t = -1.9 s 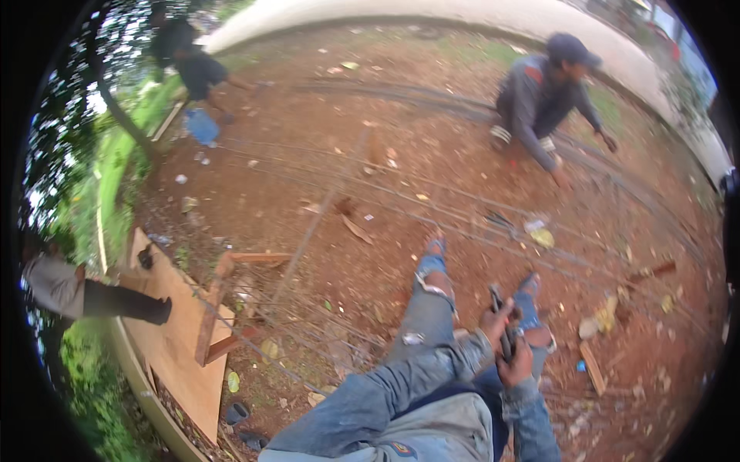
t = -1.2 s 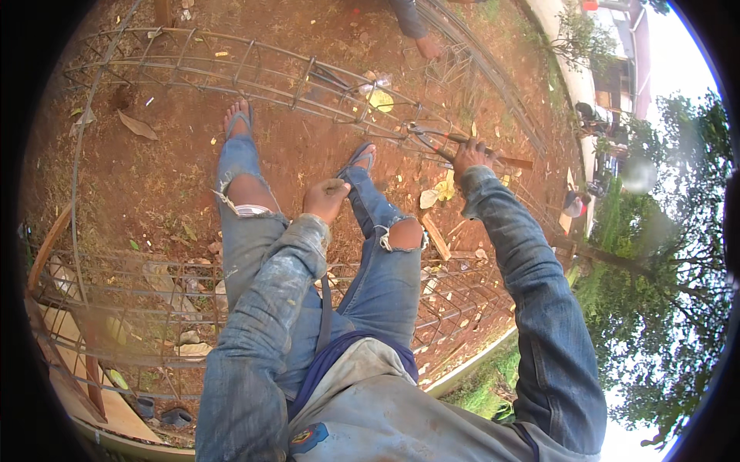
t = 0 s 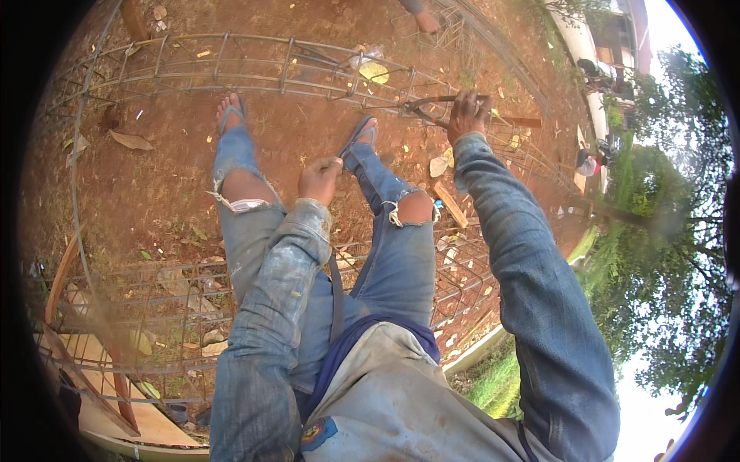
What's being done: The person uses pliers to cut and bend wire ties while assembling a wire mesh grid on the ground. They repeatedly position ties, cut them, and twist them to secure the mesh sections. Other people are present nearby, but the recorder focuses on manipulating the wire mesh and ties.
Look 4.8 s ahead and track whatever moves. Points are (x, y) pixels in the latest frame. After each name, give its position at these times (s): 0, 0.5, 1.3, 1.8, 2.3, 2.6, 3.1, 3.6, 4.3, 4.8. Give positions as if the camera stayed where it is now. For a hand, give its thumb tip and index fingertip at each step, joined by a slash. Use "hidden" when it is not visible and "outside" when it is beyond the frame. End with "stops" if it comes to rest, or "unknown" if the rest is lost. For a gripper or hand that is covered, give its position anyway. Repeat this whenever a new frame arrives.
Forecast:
long-handled pliers: (438, 111) (426, 112) (395, 147) (402, 155) (416, 137) (415, 139) (412, 143) (382, 140) (384, 141) (388, 143)
left hand: (340, 160)/(339, 162) (339, 162)/(338, 162) (385, 145)/(382, 158) (402, 138)/(400, 132) (429, 108)/(424, 123) (417, 91)/(420, 110) (420, 130)/(418, 135) (378, 153)/(372, 154) (395, 149)/(379, 152) (404, 125)/(392, 134)
right hand: (458, 117)/(463, 96) (424, 124)/(433, 115) (401, 169)/(393, 165) (408, 187)/(435, 160) (426, 132)/(441, 117) (439, 87)/(452, 74) (442, 168)/(436, 171) (373, 185)/(406, 174) (386, 186)/(371, 179) (390, 175)/(368, 164)

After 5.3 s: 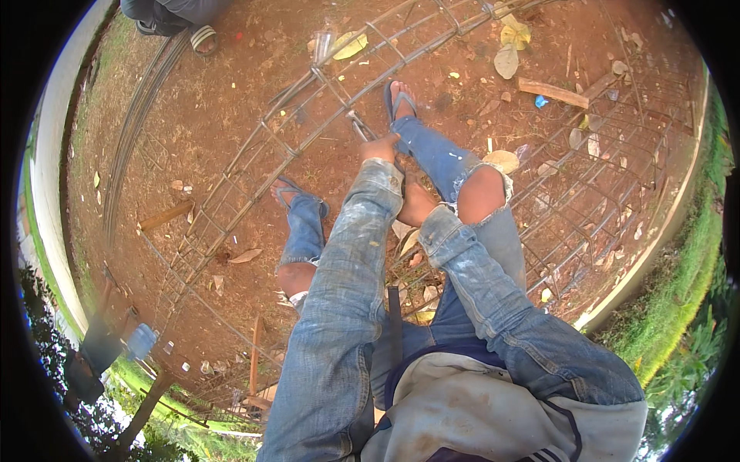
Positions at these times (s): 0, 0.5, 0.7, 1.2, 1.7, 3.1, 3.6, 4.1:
long-handled pliers: (371, 141) (370, 161) (370, 162) (374, 149) (382, 146) (382, 151) (405, 148) (403, 205)
left hand: (397, 134)/(392, 144) (378, 143)/(383, 144) (383, 144)/(381, 147) (398, 144)/(380, 154) (399, 130)/(386, 140) (333, 237)/(334, 233) (342, 124)/(348, 131) (325, 182)/(350, 172)
right hand: (389, 204)/(399, 180) (382, 203)/(374, 209) (387, 196)/(367, 204) (382, 198)/(383, 192) (392, 194)/(400, 157) (404, 161)/(382, 162) (412, 157)/(400, 157) (421, 244)/(417, 242)

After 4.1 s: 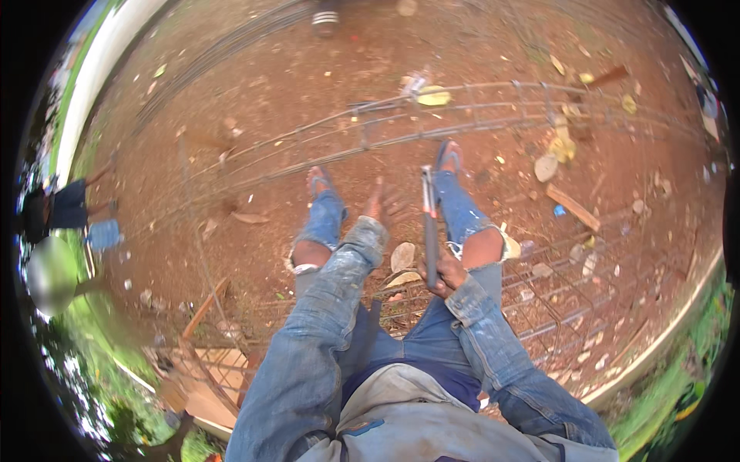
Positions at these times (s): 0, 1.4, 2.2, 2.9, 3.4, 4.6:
long-handled pliers: (430, 225) (372, 381) (406, 366) (598, 343) hidden hidden
left hand: (377, 180)/(393, 188) (329, 327)/(336, 325) (353, 428)/(357, 416) (356, 402)/(362, 393) (379, 400)/(379, 381) outside
right hand: (429, 261)/(425, 259) (398, 324)/(390, 301) (408, 318)/(406, 289) (576, 317)/(591, 315) (553, 273)/(569, 254) (392, 306)/(388, 301)

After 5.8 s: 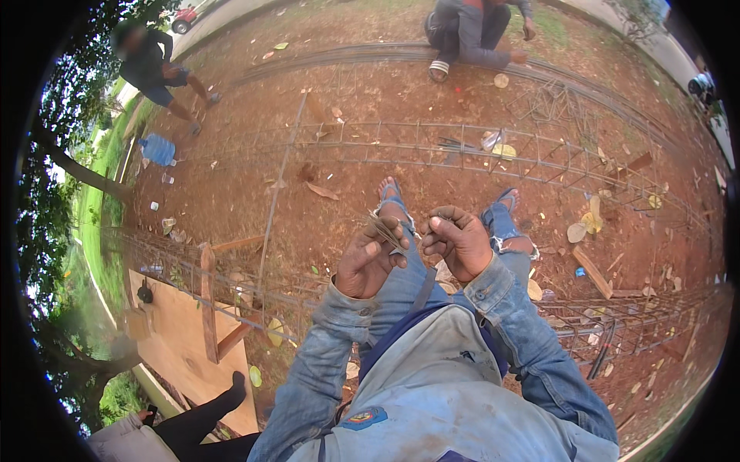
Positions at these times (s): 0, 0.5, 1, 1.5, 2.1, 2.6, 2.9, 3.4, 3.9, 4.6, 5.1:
bundle of thin wire ties: (387, 233) (356, 226) (350, 224) (397, 307) (314, 271) hidden hidden hidden hidden (380, 290) hidden
single thin wire tie: (421, 234) (437, 211) (436, 262) (514, 207) (475, 207) (483, 197) (477, 209) (472, 228) hidden hidden hidden
left hand: (377, 234)/(391, 223) (364, 223)/(365, 217) (324, 215)/(344, 227) (408, 305)/(406, 299) (330, 264)/(332, 272) (345, 275)/(343, 274) (348, 274)/(346, 277) (353, 274)/(350, 279) (374, 269)/(373, 281) (398, 288)/(397, 284) (352, 262)/(334, 238)
right hand: (436, 221)/(431, 219) (471, 202)/(466, 201) (458, 240)/(449, 247) (523, 190)/(524, 197) (479, 212)/(482, 216) (478, 203)/(480, 221) (484, 213)/(472, 210) (475, 237)/(472, 228) (453, 256)/(452, 229) (439, 235)/(433, 233) (427, 225)/(421, 227)

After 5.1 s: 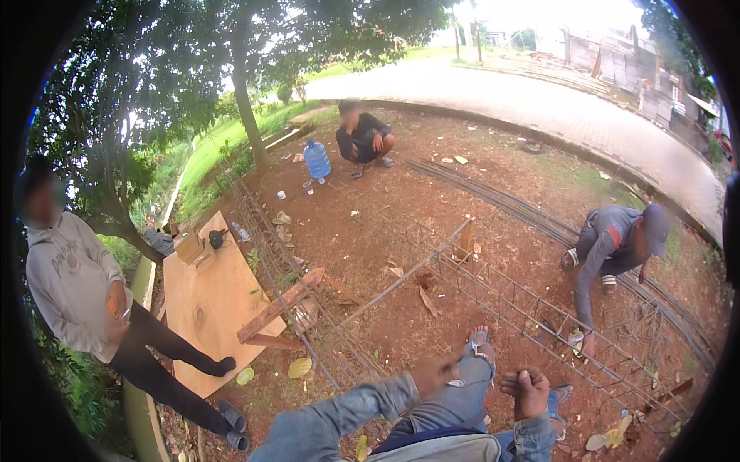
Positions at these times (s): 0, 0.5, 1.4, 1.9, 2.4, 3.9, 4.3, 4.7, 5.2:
bundle of thin wire ties: hidden hidden (535, 366) (553, 373) hidden (555, 340) (567, 378) (586, 404) (585, 390)
single thin wire tie: hidden hidden (534, 396) (549, 397) hidden (554, 363) (572, 395) (588, 417) (569, 419)
left hand: (456, 368)/(454, 344) (514, 368)/(521, 355) (545, 372)/(546, 371) (556, 378)/(557, 376) (548, 344)/(544, 351) (559, 341)/(553, 345) (572, 378)/(567, 383) (593, 404)/(587, 407) (591, 393)/(589, 389)
right hand: (525, 370)/(518, 371) (515, 375)/(511, 374) (539, 408)/(536, 399) (548, 407)/(541, 403) (516, 406)/(511, 400) (552, 372)/(543, 370) (577, 404)/(567, 406) (586, 428)/(584, 424) (576, 417)/(573, 416)

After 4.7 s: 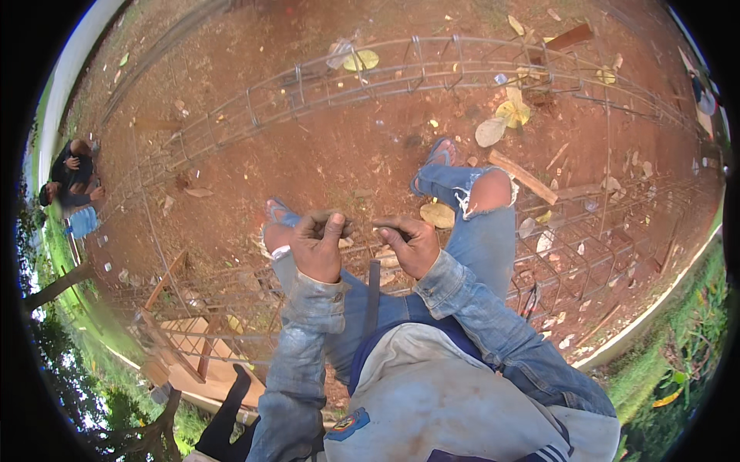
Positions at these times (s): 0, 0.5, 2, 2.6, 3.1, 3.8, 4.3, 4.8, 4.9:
bundle of thin wire ties: (330, 224) (349, 154) hidden hidden hidden hidden hidden hidden hidden
single thin wire tie: (365, 223) (394, 167) (372, 103) (370, 100) (368, 102) (368, 99) (368, 101) (374, 93) (367, 95)
left hand: (342, 215)/(341, 219) (363, 151)/(357, 144) (371, 101)/(364, 100) (370, 112)/(365, 98) (361, 110)/(356, 103) (368, 88)/(367, 89) (360, 108)/(362, 96) (371, 103)/(371, 95) (371, 101)/(371, 95)
right hand: (384, 230)/(377, 223) (401, 160)/(398, 159) (373, 107)/(370, 104) (376, 105)/(370, 104) (380, 107)/(374, 107) (376, 109)/(371, 105) (375, 115)/(373, 115) (376, 95)/(378, 100) (377, 92)/(380, 93)

